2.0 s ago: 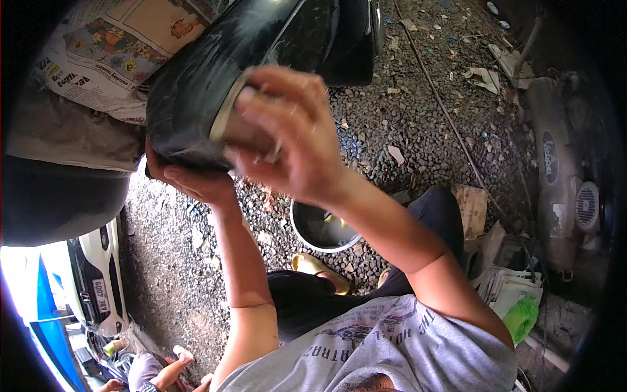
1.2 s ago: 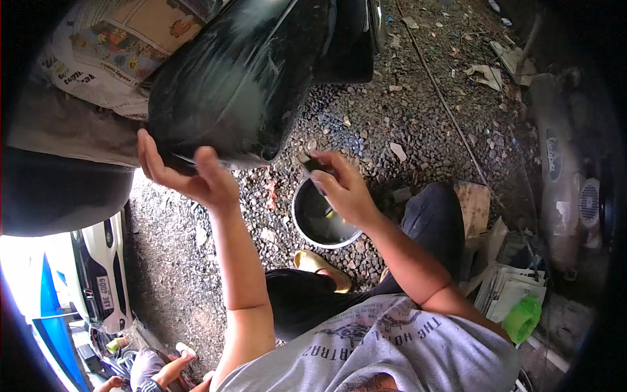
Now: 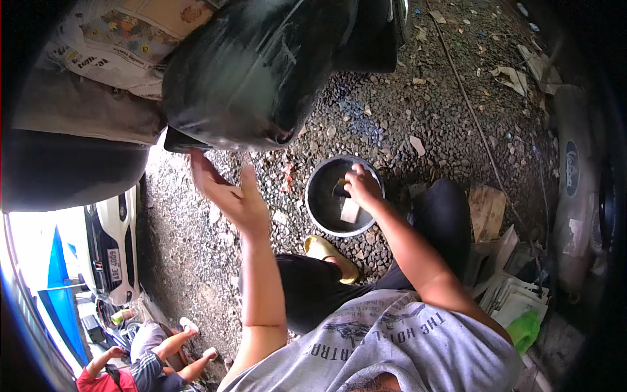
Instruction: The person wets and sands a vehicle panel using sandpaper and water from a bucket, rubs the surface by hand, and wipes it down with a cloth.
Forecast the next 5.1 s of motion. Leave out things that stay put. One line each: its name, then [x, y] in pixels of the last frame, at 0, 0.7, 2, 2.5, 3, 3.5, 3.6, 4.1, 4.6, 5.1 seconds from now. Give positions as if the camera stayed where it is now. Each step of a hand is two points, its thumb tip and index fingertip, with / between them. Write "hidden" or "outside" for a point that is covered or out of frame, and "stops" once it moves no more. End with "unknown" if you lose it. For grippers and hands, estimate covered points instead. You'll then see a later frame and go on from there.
dark sandpaper sheet: [342, 187] [332, 194] [252, 133] [242, 125] [264, 83] [223, 118] [227, 112] [263, 92] [239, 122] [258, 112]
left hand: [250, 164]/[197, 155] [337, 199]/[339, 188] [256, 139]/[260, 90] [241, 147]/[238, 89] [238, 116]/[249, 47] [244, 141]/[201, 79] [252, 135]/[210, 72] [256, 109]/[259, 46] [238, 144]/[236, 88] [246, 124]/[264, 72]
right hand: [347, 186]/[347, 180] [341, 184]/[338, 182] [357, 164]/[367, 158] [357, 169]/[366, 160] [358, 167]/[367, 158] [358, 167]/[367, 158] [357, 169]/[366, 161] [359, 167]/[368, 156] stops

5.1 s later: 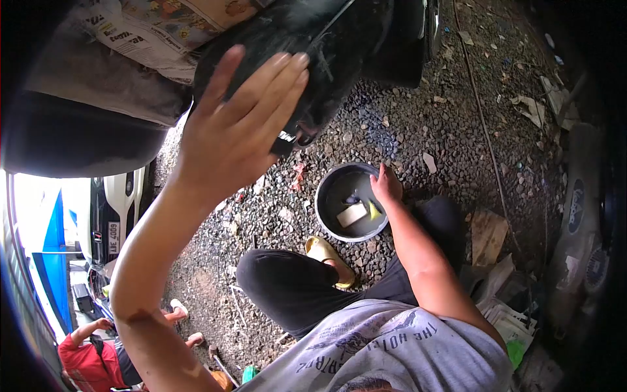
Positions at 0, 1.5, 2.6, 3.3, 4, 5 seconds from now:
dark sandpaper sheet: [289, 116] [269, 104] [268, 119] [280, 129] [285, 130] [290, 128]
left hand: [276, 124]/[300, 78] [288, 129]/[254, 61] [262, 144]/[257, 84] [266, 138]/[288, 92] [268, 123]/[306, 86] [320, 131]/[244, 111]

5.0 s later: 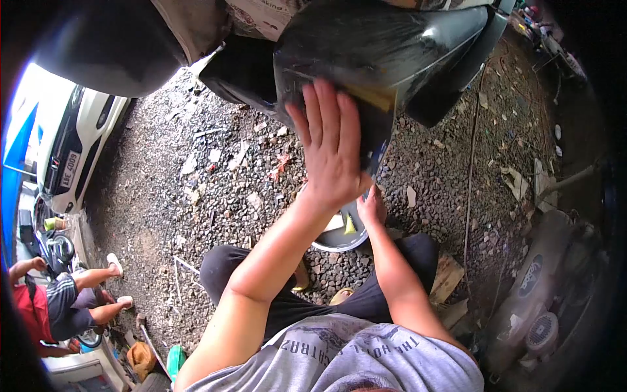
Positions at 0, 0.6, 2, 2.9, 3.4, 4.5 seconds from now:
dark sandpaper sheet: [367, 127] [346, 99] [371, 108] [388, 100] [413, 112] [341, 198]
left hand: [385, 143]/[337, 86] [376, 120]/[307, 66] [386, 134]/[334, 62] [347, 136]/[399, 58] [389, 115]/[438, 84] [333, 194]/[331, 184]
right hand: [359, 194]/[374, 183] [359, 195]/[373, 185] [360, 193]/[375, 183] [360, 192]/[375, 182] [361, 193]/[376, 183] [346, 203]/[346, 197]

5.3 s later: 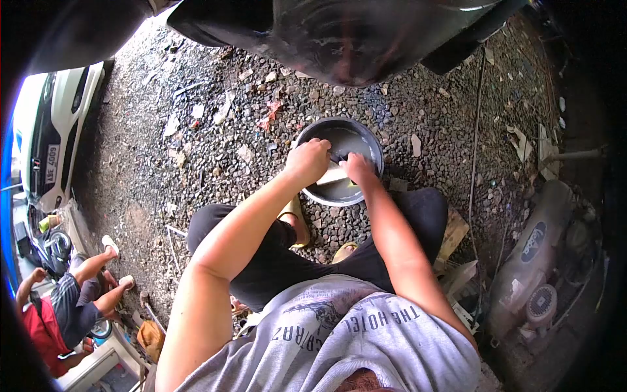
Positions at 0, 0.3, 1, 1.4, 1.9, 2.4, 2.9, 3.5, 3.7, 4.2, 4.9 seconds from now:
dark sandpaper sheet: [336, 158] [348, 140] [358, 95] outside outside [414, 11] [424, 13] [465, 22] [497, 22] [454, 67] [446, 35]
left hand: [327, 154]/[325, 148] [338, 146]/[335, 139] [383, 135]/[382, 126] [385, 146]/[388, 138] [380, 145]/[383, 139] [372, 140]/[373, 134] [375, 154]/[374, 146] [360, 162]/[359, 151] [357, 163]/[353, 154] stops
right hand: [342, 165]/[350, 159] [346, 145]/[348, 146] [421, 131]/[420, 122] [406, 2]/outside outside [433, 27]/[424, 3] [449, 38]/[431, 4] [478, 33]/[470, 17] [504, 33]/[509, 19] [500, 34]/[484, 32] [497, 12]/[494, 21]

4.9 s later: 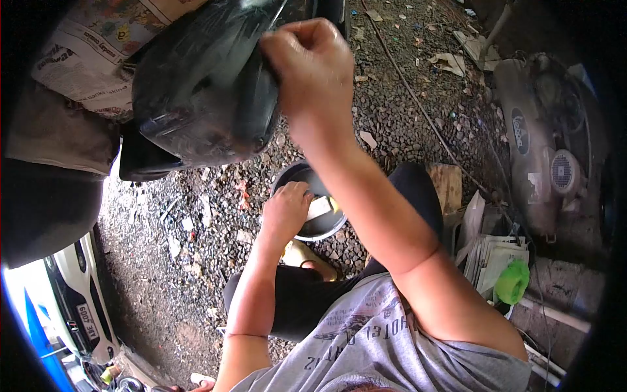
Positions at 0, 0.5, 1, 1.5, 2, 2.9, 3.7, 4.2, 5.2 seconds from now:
dark sandpaper sheet: [257, 93] [260, 96] [259, 96] [234, 136] [206, 218] hidden [250, 184] [267, 144] [273, 173]
left hand: [309, 199]/[304, 193] [312, 195]/[307, 188] [310, 193]/[306, 185] [308, 195]/[304, 190] [309, 195]/[304, 187] [310, 197]/[308, 192] [298, 199]/[295, 195] [303, 201]/[296, 195] [281, 191]/[278, 185]
right hand: [268, 36]/[279, 38] [269, 37]/[277, 40] [272, 33]/[279, 39] [252, 59]/[264, 61] [202, 160]/[214, 158] [242, 197]/[228, 124] [249, 176]/[230, 119] [253, 146]/[252, 63] [259, 171]/[253, 117]

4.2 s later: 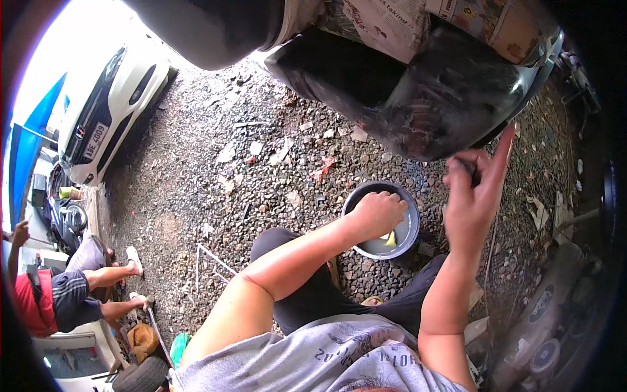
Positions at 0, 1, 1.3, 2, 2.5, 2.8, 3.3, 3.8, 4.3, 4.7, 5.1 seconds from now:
dark sandpaper sheet: [469, 171] [451, 189] [394, 228] [395, 209] [382, 200] [376, 207] [372, 222] [365, 235] [366, 238] [375, 216] [406, 208]
pale rectangular sanding block: [376, 230] [376, 230] [376, 230] [376, 230] [376, 230] [376, 230] [376, 230] [376, 230] [370, 214] [368, 207] hidden
left hand: [400, 219]/[398, 210] [397, 198]/[395, 192] [394, 200]/[391, 190] [387, 216]/[389, 194] [374, 192]/[382, 181] [371, 202]/[371, 196] [369, 223]/[370, 212] [362, 227]/[363, 223] [362, 227]/[365, 222] [368, 227]/[371, 221] [385, 215]/[385, 202]
right hand: [458, 163]/[505, 125] [440, 178]/[474, 148] [396, 207]/[396, 206] [399, 206]/[397, 200] [392, 208]/[390, 203] [387, 214]/[387, 206] [375, 220]/[376, 220] [365, 223]/[365, 225] [359, 226]/[361, 230] [378, 206]/[380, 203] [408, 208]/[406, 205]

